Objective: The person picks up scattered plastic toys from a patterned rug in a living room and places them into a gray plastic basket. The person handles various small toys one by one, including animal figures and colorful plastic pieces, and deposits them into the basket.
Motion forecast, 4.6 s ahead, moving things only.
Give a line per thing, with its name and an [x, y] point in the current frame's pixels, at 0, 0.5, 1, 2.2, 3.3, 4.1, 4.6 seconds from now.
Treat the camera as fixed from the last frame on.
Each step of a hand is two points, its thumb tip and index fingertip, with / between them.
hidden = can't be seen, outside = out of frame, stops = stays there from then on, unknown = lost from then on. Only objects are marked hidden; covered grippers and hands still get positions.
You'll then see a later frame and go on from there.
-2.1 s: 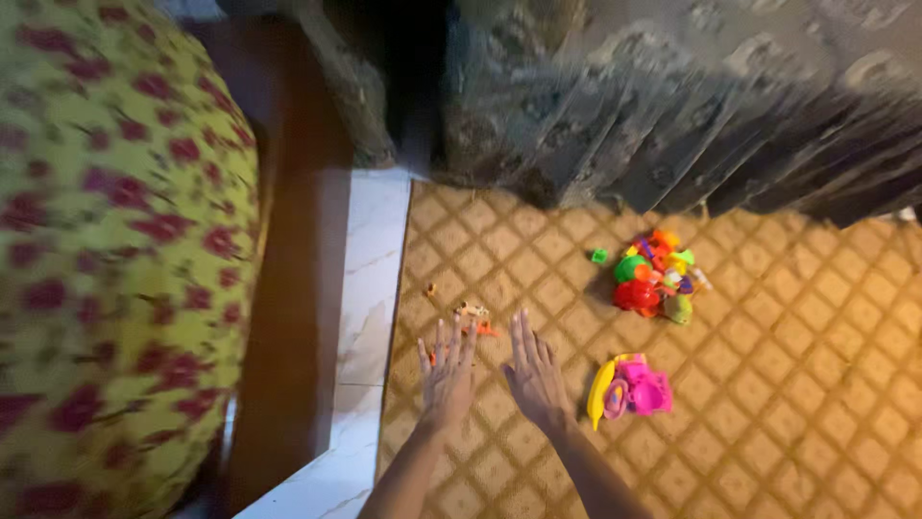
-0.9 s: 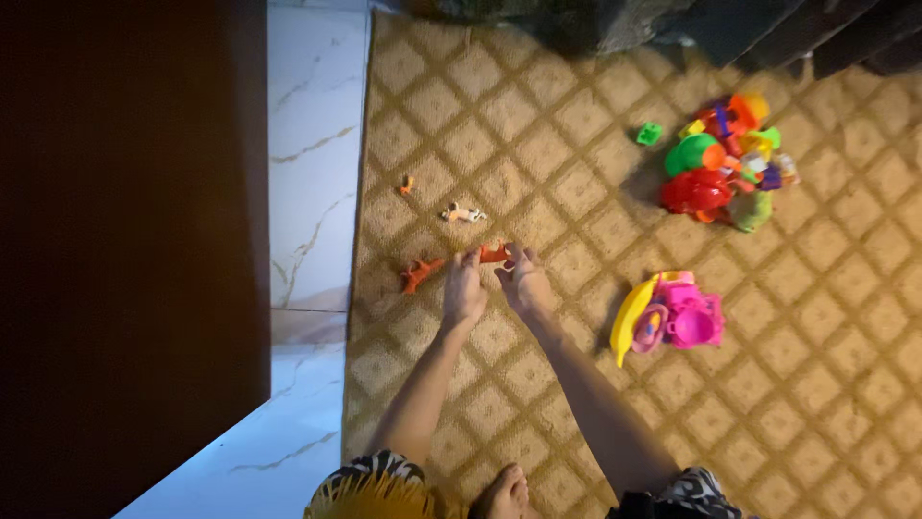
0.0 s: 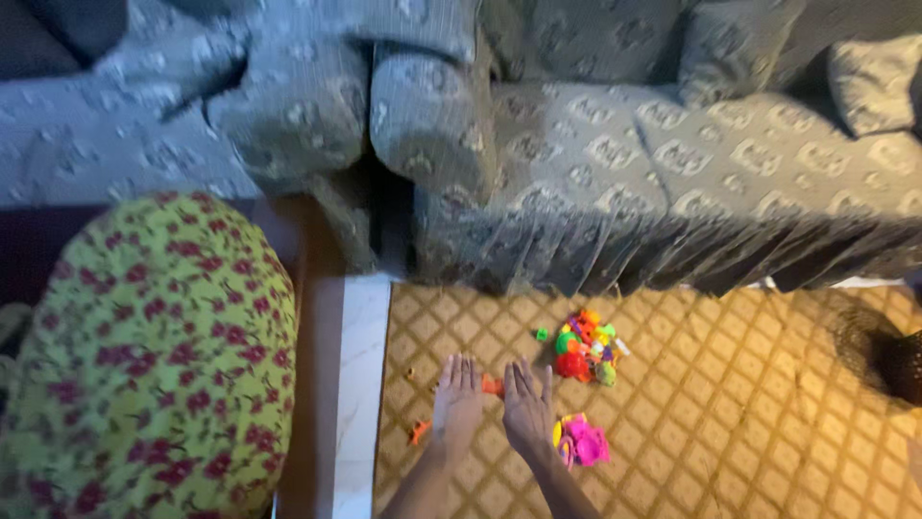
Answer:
orange toy animal figure: [493, 385] [511, 402] [544, 424] outside outside outside outside
left hand: [476, 391]/[472, 361] [491, 404]/[491, 364] [519, 433]/[526, 387] outside outside outside outside
right hand: [509, 397]/[513, 366] [528, 417]/[544, 382] [574, 446]/[584, 405] outside outside outside outside

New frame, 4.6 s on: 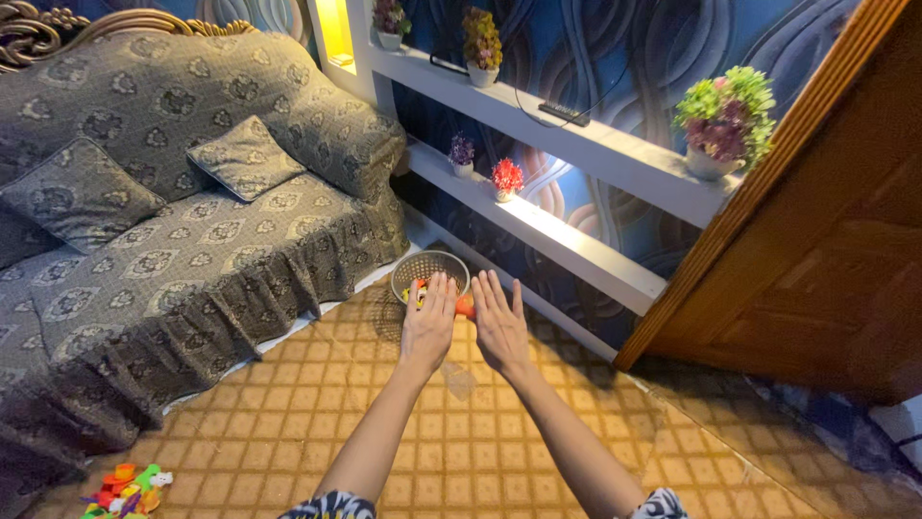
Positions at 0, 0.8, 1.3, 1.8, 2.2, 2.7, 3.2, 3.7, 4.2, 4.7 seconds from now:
orange toy animal figure: [464, 306] [466, 226] [452, 216] [436, 229] [437, 260] [444, 309] [454, 327] [447, 292] hidden hidden
left hand: [450, 313]/[451, 279] [459, 230]/[452, 206] [440, 230]/[439, 198] [438, 240]/[424, 223] [431, 268]/[428, 263] [441, 315]/[438, 315] [452, 335]/[448, 336] [447, 306]/[437, 289] [442, 270]/[432, 251] [445, 261]/[429, 238]
right hand: [472, 313]/[478, 278] [466, 233]/[472, 212] [457, 223]/[456, 204] [448, 229]/[438, 216] [441, 258]/[435, 250] [452, 307]/[444, 301] [462, 318]/[461, 318] [456, 301]/[448, 283] [453, 268]/[448, 246] [452, 253]/[453, 229]

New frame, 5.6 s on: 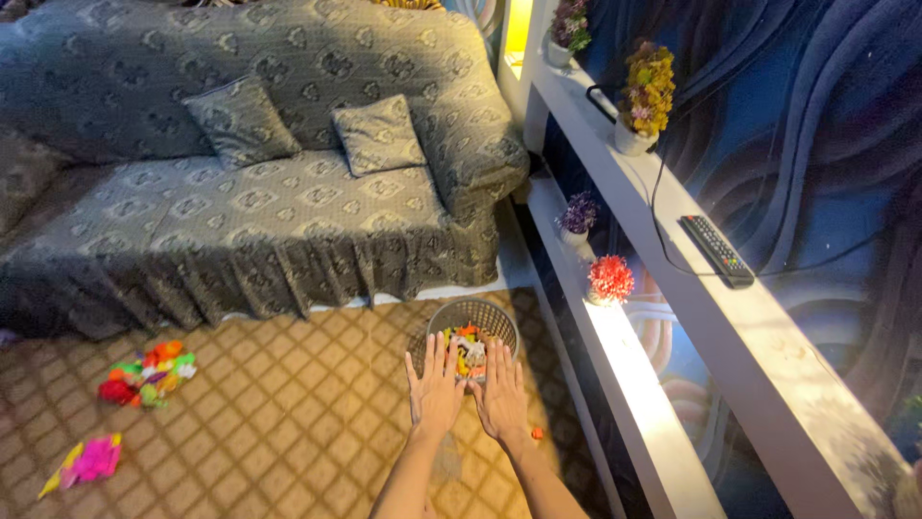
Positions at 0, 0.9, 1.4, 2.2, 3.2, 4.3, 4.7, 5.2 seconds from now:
left hand: [463, 383]/[452, 339] [353, 454]/[323, 408] [226, 516]/[175, 472] outside outside outside outside outside
right hand: [470, 383]/[494, 346] [367, 442]/[380, 391] [243, 492]/[251, 431] outside outside outside outside outside

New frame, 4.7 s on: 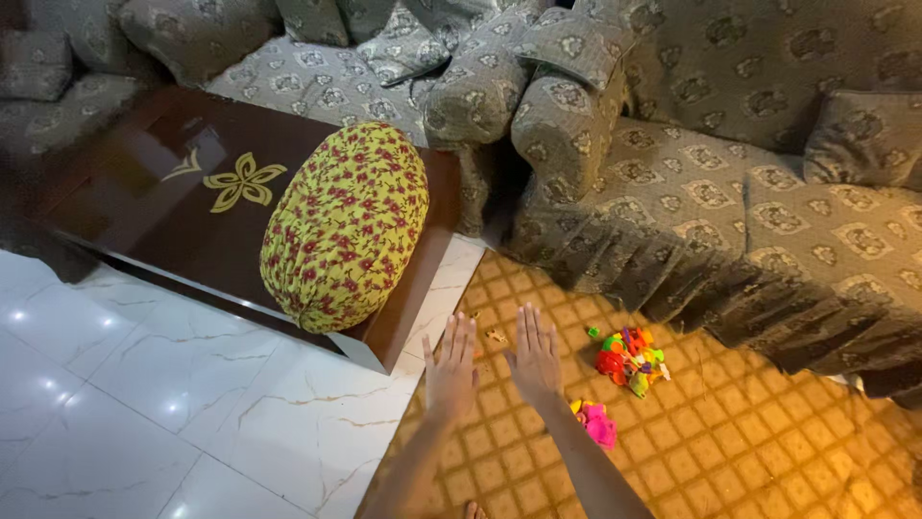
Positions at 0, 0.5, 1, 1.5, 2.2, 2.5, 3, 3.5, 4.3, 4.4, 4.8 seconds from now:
orange toy animal figure with long tail: [467, 354] [467, 354] [467, 354] [467, 354] [482, 353] [483, 361] [490, 352] [493, 322] [499, 334] [502, 345] [542, 418]
left hand: [475, 370]/[470, 319] [461, 360]/[456, 316] [462, 355]/[463, 324] [480, 373]/[475, 345] [491, 391]/[477, 363] [490, 391]/[482, 371] [499, 378]/[495, 363] [492, 359]/[496, 336] [502, 345]/[511, 315] [507, 348]/[518, 318] [535, 385]/[551, 352]
right hand: [506, 351]/[523, 309] [493, 346]/[506, 310] [487, 345]/[494, 317] [487, 365]/[494, 341] [502, 382]/[503, 364] [490, 386]/[489, 366] [495, 377]/[502, 364] [508, 353]/[512, 346] [524, 359]/[543, 337] [528, 366]/[549, 343] [577, 417]/[586, 375]

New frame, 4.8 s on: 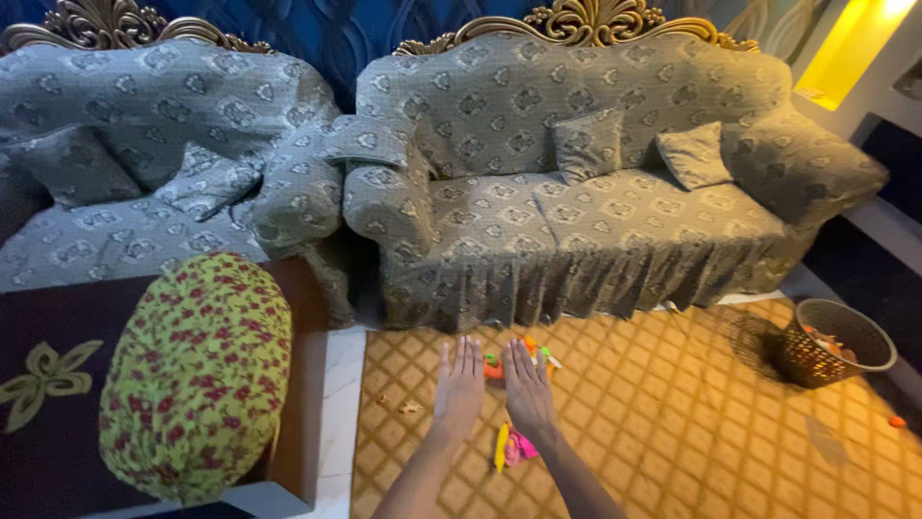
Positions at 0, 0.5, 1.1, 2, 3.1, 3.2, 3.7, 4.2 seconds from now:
orange toy animal figure with long tail: [493, 371] [597, 427] [665, 518] outside outside outside outside outside
left hand: [475, 378]/[474, 342] [555, 417]/[552, 376] [603, 478]/[611, 435] outside outside outside outside outside
right hand: [520, 384]/[509, 344] [596, 417]/[593, 378] [646, 485]/[657, 446] outside outside outside outside outside

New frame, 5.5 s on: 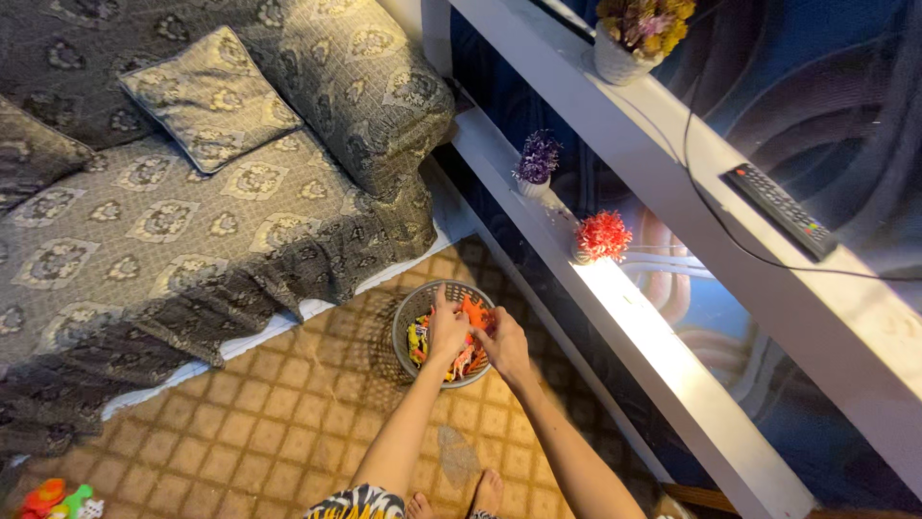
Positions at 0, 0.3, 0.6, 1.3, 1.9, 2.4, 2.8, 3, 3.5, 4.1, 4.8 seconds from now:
orange toy animal figure with long tail: [477, 314] [469, 320] [474, 335] [473, 339] [473, 336] [476, 334] [478, 335] [471, 336] stops
left hand: [461, 320]/[444, 292] [470, 326]/[460, 315] [472, 340]/[464, 336] [468, 358]/[467, 349] [471, 359]/[473, 347] [471, 357]/[468, 341] [475, 360]/[471, 342] [473, 357]/[471, 334] [461, 350]/[457, 312] [463, 354]/[445, 307] [433, 429]/[408, 376]
right hand: [472, 329]/[490, 317] [468, 336]/[477, 330] [472, 357]/[481, 345] [476, 356]/[481, 346] [479, 353]/[478, 343] [484, 352]/[490, 329] [486, 354]/[490, 330] [483, 365]/[489, 335] [470, 354]/[483, 317] [467, 354]/[491, 315] [481, 417]/[506, 373]

